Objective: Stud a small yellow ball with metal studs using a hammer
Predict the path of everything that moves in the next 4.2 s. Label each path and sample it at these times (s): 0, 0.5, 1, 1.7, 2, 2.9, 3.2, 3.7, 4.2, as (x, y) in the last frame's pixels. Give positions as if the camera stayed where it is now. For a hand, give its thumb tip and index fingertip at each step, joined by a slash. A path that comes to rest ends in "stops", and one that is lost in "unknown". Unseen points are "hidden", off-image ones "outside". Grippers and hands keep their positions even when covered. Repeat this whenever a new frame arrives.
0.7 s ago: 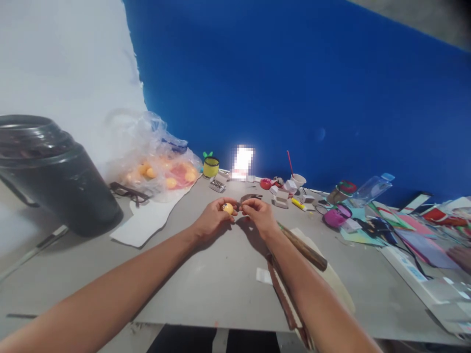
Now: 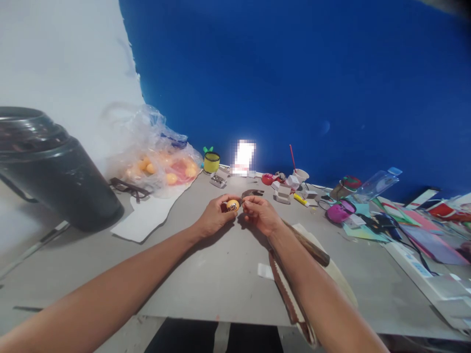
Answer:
right hand: (243, 203)/(245, 201) (239, 207)/(241, 205) (239, 207)/(242, 206) (241, 206)/(243, 205) (241, 206)/(242, 205) (240, 209)/(243, 208) stops

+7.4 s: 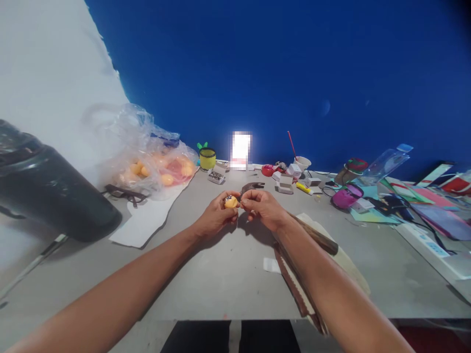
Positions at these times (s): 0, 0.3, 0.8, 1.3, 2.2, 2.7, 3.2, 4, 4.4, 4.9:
small yellow studded ball: (231, 202) (233, 204) (233, 205) (226, 207) (231, 207) (231, 211) (231, 212) (231, 212) (229, 208) (223, 200)
claw hammer with wooden handle: (290, 216) (290, 216) (290, 216) (290, 216) (290, 216) (290, 216) (290, 216) (290, 216) (287, 215) (286, 205)
small metal stud: (240, 202) (243, 199) (244, 201) (245, 200) (241, 202) (236, 208) (235, 210) (234, 211) hidden hidden
left hand: (240, 213)/(239, 197) (246, 209)/(239, 204) (242, 212)/(241, 205) (233, 198)/(233, 205) (238, 214)/(241, 205) (241, 218)/(237, 212) (237, 219)/(235, 213) (240, 218)/(234, 215) (240, 216)/(235, 209) (234, 206)/(230, 199)
right hand: (239, 201)/(243, 204) (243, 197)/(247, 201) (244, 197)/(248, 199) (243, 197)/(248, 200) (241, 201)/(243, 202) (235, 208)/(239, 208) (233, 212)/(238, 211) (230, 217)/(237, 214) (251, 193)/(254, 196) (258, 194)/(263, 189)

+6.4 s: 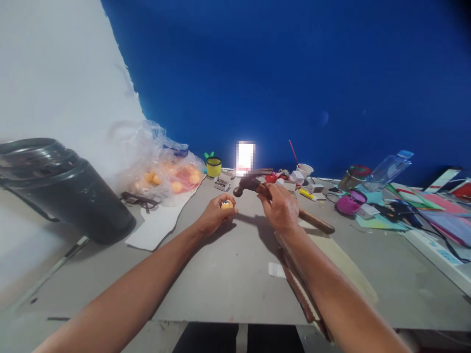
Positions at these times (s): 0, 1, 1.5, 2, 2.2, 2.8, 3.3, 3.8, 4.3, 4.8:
small yellow studded ball: (227, 205) (227, 206) (228, 206) (230, 204) (231, 205) (236, 204) (237, 203) (238, 205) stops
claw hammer with wooden handle: (284, 204) (283, 204) (282, 207) (287, 207) (294, 216) (292, 220) stops
left hand: (240, 211)/(233, 205) (237, 212)/(233, 207) (240, 211)/(233, 206) (234, 205)/(235, 199) (236, 204)/(237, 200) (238, 202)/(242, 200) (242, 203)/(245, 200) (239, 201)/(243, 196) (239, 202)/(242, 198) (242, 205)/(246, 201)
right hand: (260, 194)/(262, 187) (257, 195)/(259, 188) (255, 198)/(255, 190) (262, 195)/(263, 188) (266, 200)/(266, 196) (240, 207)/(242, 199) (241, 206)/(242, 204) (241, 208)/(240, 205) (238, 205)/(236, 203) (239, 203)/(236, 207)

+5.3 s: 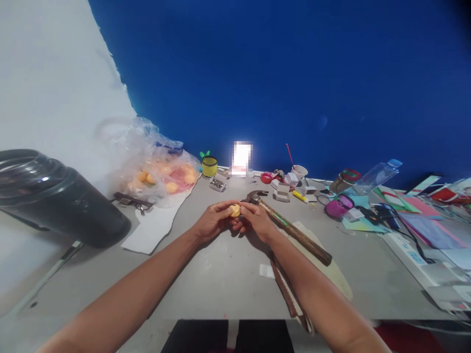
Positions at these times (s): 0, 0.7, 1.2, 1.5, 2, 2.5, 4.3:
right hand: (237, 207)/(231, 208) (234, 210)/(229, 206) (234, 210)/(228, 208) (234, 210)/(230, 209) (231, 219)/(234, 211) (232, 216)/(236, 212) (235, 210)/(231, 210)

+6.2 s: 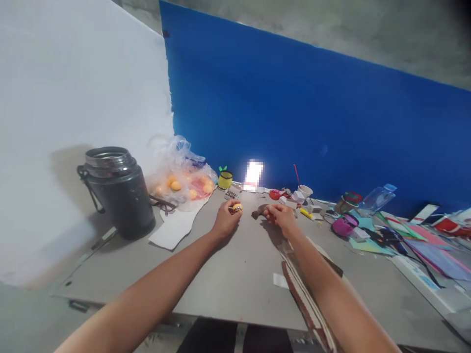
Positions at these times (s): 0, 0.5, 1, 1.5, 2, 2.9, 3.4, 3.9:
small yellow studded ball: (237, 207) (233, 204) (234, 204) (234, 204) (236, 205) (236, 203) (248, 213) (250, 215)
small metal stud: hidden hidden hidden hidden hidden (240, 190) (257, 216) (258, 216)
right hand: (267, 206)/(264, 209) (249, 192)/(248, 195) (234, 194)/(234, 195) (235, 194)/(234, 195) (237, 193)/(235, 194) (241, 189)/(241, 191) (258, 213)/(260, 216) (261, 216)/(260, 218)

